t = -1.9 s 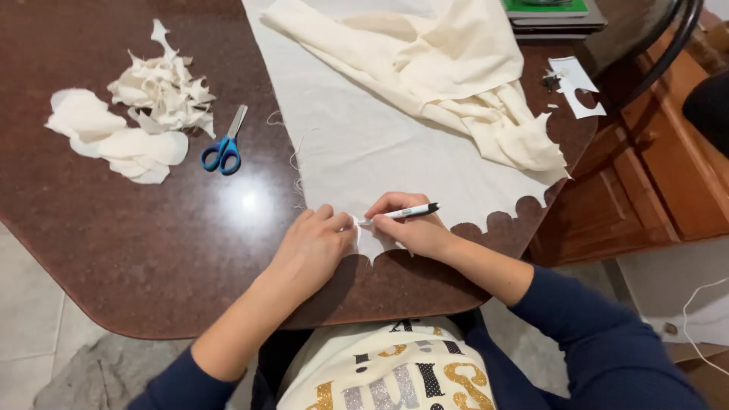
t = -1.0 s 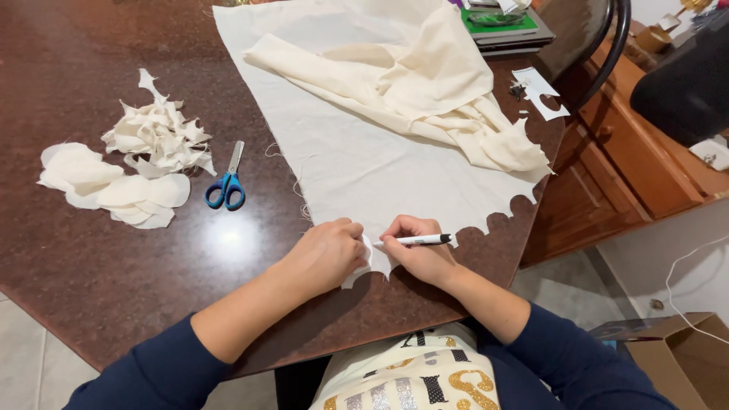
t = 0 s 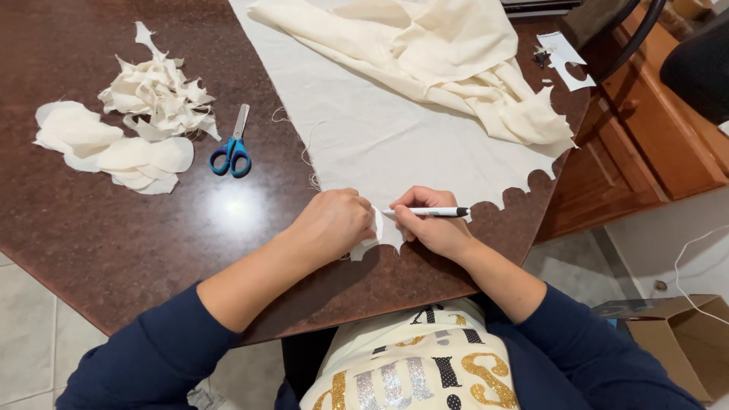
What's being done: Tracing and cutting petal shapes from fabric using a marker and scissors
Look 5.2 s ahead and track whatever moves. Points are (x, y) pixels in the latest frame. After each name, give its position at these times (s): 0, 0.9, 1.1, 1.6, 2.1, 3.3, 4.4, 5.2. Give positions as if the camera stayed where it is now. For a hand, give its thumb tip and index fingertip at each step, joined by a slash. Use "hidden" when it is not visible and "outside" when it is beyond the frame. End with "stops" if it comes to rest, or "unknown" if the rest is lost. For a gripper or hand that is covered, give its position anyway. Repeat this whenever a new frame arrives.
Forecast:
white pen with black clip: (427, 212) (431, 225) (433, 229) (412, 175) (384, 197) (437, 158) (451, 186) (436, 195)
white paper petal template: (371, 224) (374, 225) (374, 225) (366, 226) (356, 228) (368, 225) (418, 204) (408, 215)
left hand: (366, 235)/(356, 228) (367, 239)/(361, 234) (369, 240)/(363, 234) (345, 200)/(359, 197) (324, 199)/(353, 214) (374, 244)/(371, 200) (371, 197)/(365, 164) (365, 216)/(360, 166)
right hand: (397, 211)/(392, 214) (400, 227)/(396, 229) (400, 232)/(396, 234) (393, 199)/(388, 195) (361, 215)/(355, 207) (414, 171)/(406, 168) (425, 206)/(422, 181) (412, 217)/(414, 191)

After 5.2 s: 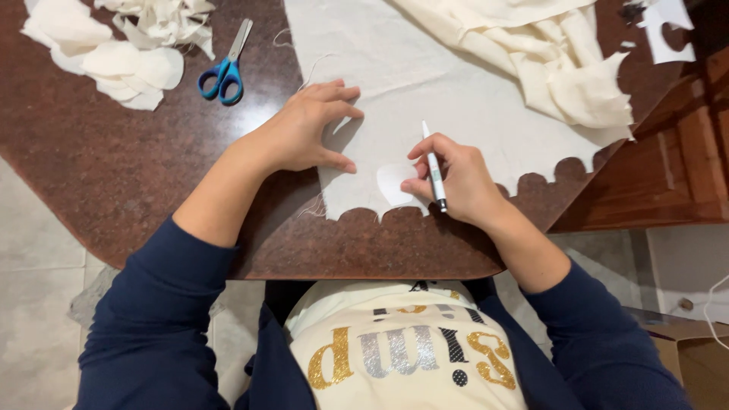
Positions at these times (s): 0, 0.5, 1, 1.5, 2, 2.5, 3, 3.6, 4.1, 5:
white pen with black clip: (434, 167) (432, 162) (433, 162) (440, 195) (483, 152) (433, 134) (428, 142) (444, 140) (450, 145) (448, 145)
left hand: (351, 176)/(357, 117) (349, 172)/(356, 115) (351, 172)/(356, 115) (350, 172)/(354, 114) (351, 159)/(359, 114) (399, 234)/(399, 189) (402, 236)/(399, 190) (407, 239)/(398, 195) (413, 211)/(386, 196) (408, 209)/(383, 195)
right hand: (402, 186)/(411, 158) (399, 185)/(413, 149) (401, 184)/(414, 152) (425, 191)/(424, 197) (454, 146)/(437, 141) (408, 149)/(407, 139) (404, 156)/(402, 148) (416, 152)/(416, 146) (425, 152)/(426, 144) (424, 155)/(426, 146)

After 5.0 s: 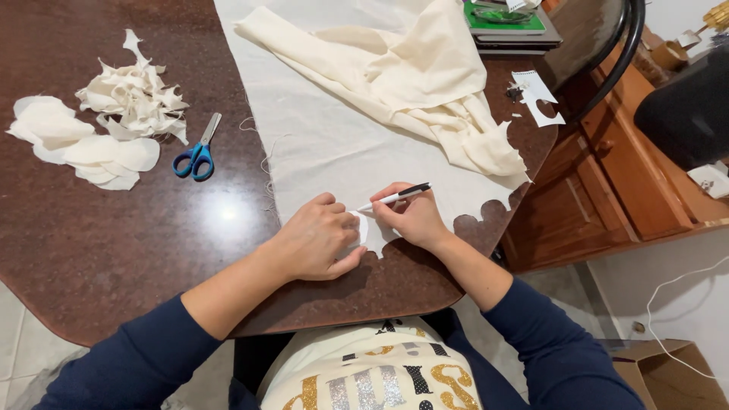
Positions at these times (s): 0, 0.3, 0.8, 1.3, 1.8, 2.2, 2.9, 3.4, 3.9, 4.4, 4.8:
white pen with black clip: (393, 198) (398, 195) (398, 196) (397, 187) (397, 194) (398, 196) (410, 197) (406, 211) (407, 220) (407, 227) (400, 195)
left hand: (364, 252)/(343, 244) (364, 251)/(343, 244) (354, 238)/(341, 241) (362, 240)/(345, 241) (358, 240)/(343, 241) (357, 243)/(343, 241) (358, 245)/(350, 238) (357, 244)/(350, 239) (358, 243)/(350, 240) (359, 243)/(349, 241) (314, 203)/(346, 193)
right hand: (375, 208)/(376, 201) (377, 205)/(377, 197) (377, 208)/(377, 199) (371, 200)/(370, 192) (369, 210)/(369, 204) (371, 210)/(371, 204) (382, 210)/(381, 206) (377, 218)/(377, 214) (377, 233)/(377, 228) (377, 242)/(373, 238) (374, 207)/(371, 201)

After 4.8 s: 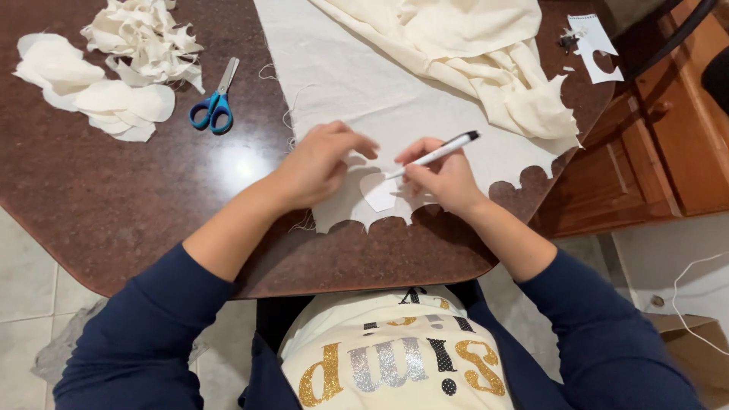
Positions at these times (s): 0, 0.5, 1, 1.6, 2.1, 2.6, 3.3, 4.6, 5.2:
white pen with black clip: (433, 156) (402, 165) (400, 172) (405, 177) (410, 177) (447, 202) (438, 183) (426, 146) (439, 142)
white paper petal template: (378, 191) (375, 193) (375, 194) (378, 192) (379, 192) (398, 187) (395, 182) stops
large cream fabric sheet with scalloped edge: (406, 72) (406, 72) (406, 72) (406, 72) (406, 72) (406, 72) (398, 74) (390, 71) (390, 71)
left hand: (340, 162)/(375, 152) (333, 172)/(375, 140) (360, 186)/(379, 147) (372, 200)/(378, 152) (371, 200)/(377, 152) (355, 225)/(353, 135) (327, 217)/(336, 127) (383, 186)/(385, 193) (393, 193)/(388, 189)
right hand: (404, 168)/(400, 162) (375, 179)/(376, 173) (375, 186)/(377, 180) (382, 195)/(382, 189) (386, 203)/(386, 199) (429, 196)/(407, 188) (421, 179)/(400, 177) (403, 162)/(397, 153) (416, 155)/(410, 150)

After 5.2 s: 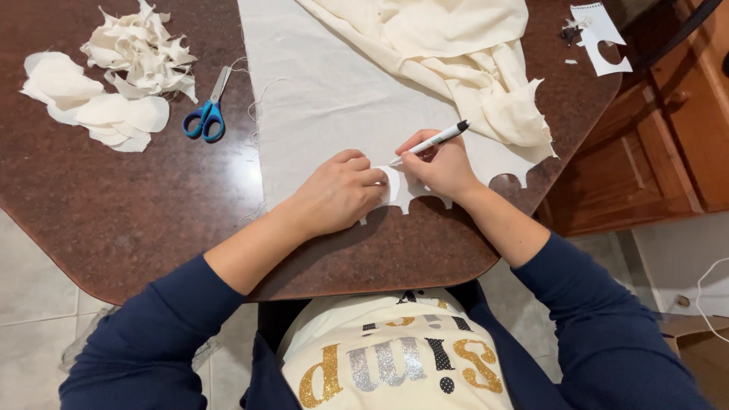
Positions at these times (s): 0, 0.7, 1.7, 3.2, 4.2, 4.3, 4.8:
white pen with black clip: (429, 143) (431, 144) (443, 171) (441, 187) (406, 174) stops
left hand: (381, 197)/(378, 193) (386, 193)/(376, 195) (385, 192)/(385, 192) (382, 190)/(390, 191) (362, 173)/(384, 142) stops
right hand: (406, 158)/(401, 152) (406, 159)/(402, 154) (412, 172)/(414, 169) (408, 193)/(407, 191) (379, 184)/(375, 178) (379, 183)/(375, 177) (387, 189)/(382, 185)

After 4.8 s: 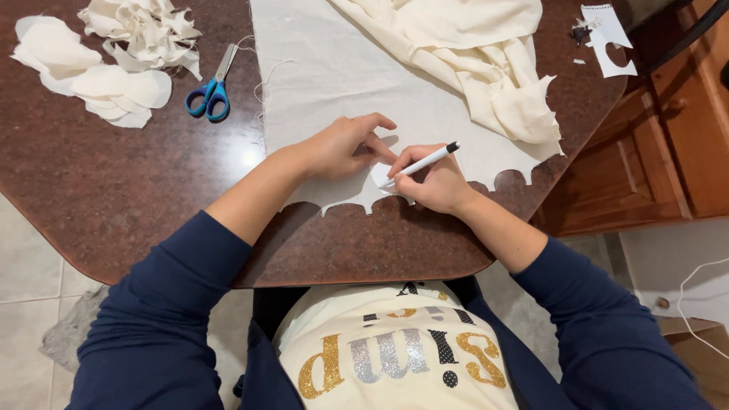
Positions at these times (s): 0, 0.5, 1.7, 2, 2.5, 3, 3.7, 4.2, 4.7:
white pen with black clip: (420, 165) (440, 153) (231, 176) (201, 147) stops
white paper petal template: (387, 177) (391, 177) (166, 167) (161, 165) (170, 164) stops
blue-handled scissors: (215, 85) (215, 85) (215, 85) (212, 88) (267, 84) (381, 119) (471, 66) (433, 239) (418, 209)
large cream fabric sheet with scalloped edge: (388, 66) (388, 66) (388, 66) (388, 66) (388, 66) (402, 60) (431, 40) (417, 54) (414, 68)
left hand: (371, 160)/(395, 132) (379, 168)/(400, 134) (169, 175)/(134, 145) (162, 169)/(131, 145) (124, 149)/(123, 152) (304, 168)/(275, 128) (400, 133)/(406, 91) (411, 152)/(402, 86) (408, 166)/(406, 95)
right hand: (396, 178)/(392, 174) (408, 166)/(405, 161) (216, 185)/(263, 188) (199, 93)/(226, 101) (252, 79)/(269, 92) (391, 139)/(402, 136) (476, 77)/(485, 64) (429, 258)/(421, 271) (409, 225)/(411, 246)

